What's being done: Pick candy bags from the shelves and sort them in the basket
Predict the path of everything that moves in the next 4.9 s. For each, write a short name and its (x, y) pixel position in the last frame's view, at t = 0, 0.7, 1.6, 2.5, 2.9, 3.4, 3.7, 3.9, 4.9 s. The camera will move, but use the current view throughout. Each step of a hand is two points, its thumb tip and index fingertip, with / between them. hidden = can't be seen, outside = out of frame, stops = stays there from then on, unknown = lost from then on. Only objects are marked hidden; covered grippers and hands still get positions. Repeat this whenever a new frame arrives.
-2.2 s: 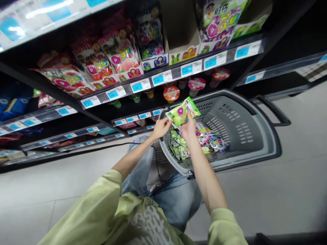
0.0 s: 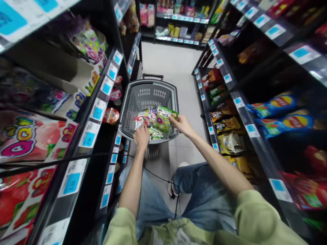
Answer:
green QQ candy bag: (165, 119) (169, 125) (152, 140) (145, 142) (147, 149) stops
left hand: (146, 126)/(145, 127) (151, 136)/(149, 137) (154, 154)/(150, 153) (140, 159)/(142, 163) (139, 163)/(140, 168) (138, 163)/(140, 167) (141, 162)/(141, 166) stops
right hand: (168, 118)/(171, 121) (174, 120)/(173, 115) (155, 134)/(156, 130) (151, 133)/(149, 129) (151, 139)/(161, 143) (148, 141)/(147, 140) (147, 140)/(150, 138) stops

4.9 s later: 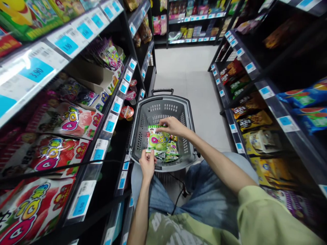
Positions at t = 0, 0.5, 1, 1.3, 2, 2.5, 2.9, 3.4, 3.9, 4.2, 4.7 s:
green QQ candy bag: (157, 139) (156, 139) (157, 138) (157, 138) (155, 139) (154, 140) (154, 141) (156, 140) (158, 132) (156, 135) (154, 138)
left hand: (153, 151)/(152, 154) (152, 150)/(151, 153) (152, 151)/(151, 153) (152, 151)/(151, 154) (151, 150)/(151, 154) (149, 151)/(148, 155) (149, 151)/(148, 153) (150, 151)/(150, 155) (150, 151)/(153, 152) (151, 149)/(153, 147) (152, 150)/(152, 151)

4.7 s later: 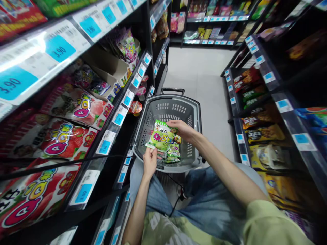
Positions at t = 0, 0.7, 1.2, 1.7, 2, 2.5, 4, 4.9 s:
green QQ candy bag: (161, 136) (159, 139) (158, 138) (159, 133) (163, 139) (167, 125) (161, 128) (151, 136)
left hand: (157, 149)/(157, 149) (157, 150)/(158, 151) (156, 148)/(156, 150) (157, 146)/(158, 147) (162, 149)/(164, 144) (160, 152)/(165, 142) (159, 150)/(161, 144) (154, 151)/(146, 139)
right hand: (166, 126)/(168, 127) (164, 126)/(166, 131) (162, 124)/(166, 129) (164, 123)/(167, 121) (158, 135)/(159, 133) (174, 120)/(157, 126) (166, 123)/(154, 127) (152, 149)/(153, 128)

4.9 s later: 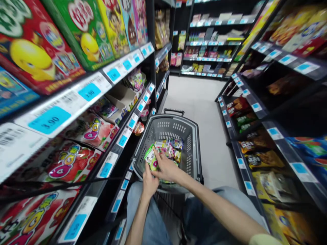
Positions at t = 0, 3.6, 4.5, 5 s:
green QQ candy bag: (152, 158) (172, 164) hidden hidden
left hand: (154, 174)/(147, 160) (168, 162)/(166, 163) (170, 154)/(171, 152) (161, 191)/(166, 192)
right hand: (152, 172)/(154, 149) (166, 154)/(166, 151) unknown

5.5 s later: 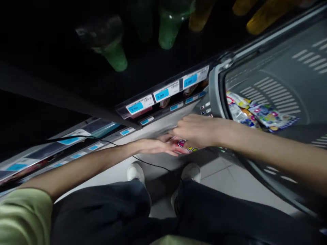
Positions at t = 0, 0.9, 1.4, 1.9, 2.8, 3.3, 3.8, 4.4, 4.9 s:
left hand: (180, 147)/(188, 148) (187, 167)/(188, 161) (187, 157)/(188, 147) (184, 168)/(191, 160) (178, 165)/(187, 159) (179, 161)/(184, 147) (181, 167)/(182, 160) (185, 168)/(184, 161) (187, 167)/(187, 159)
right hand: (183, 143)/(183, 140) (186, 133)/(184, 132) unknown

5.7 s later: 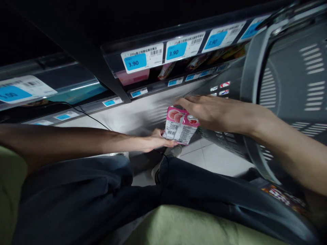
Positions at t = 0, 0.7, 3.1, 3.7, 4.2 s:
pink peach QQ candy bag: (180, 126) (182, 131) (176, 131) (176, 131) (182, 132)
left hand: (179, 145)/(177, 138) (179, 148)/(179, 141) (176, 145)/(185, 148) (175, 145)/(186, 151) unknown
right hand: (188, 116)/(181, 114) (198, 125)/(186, 122) (180, 117)/(184, 119) unknown

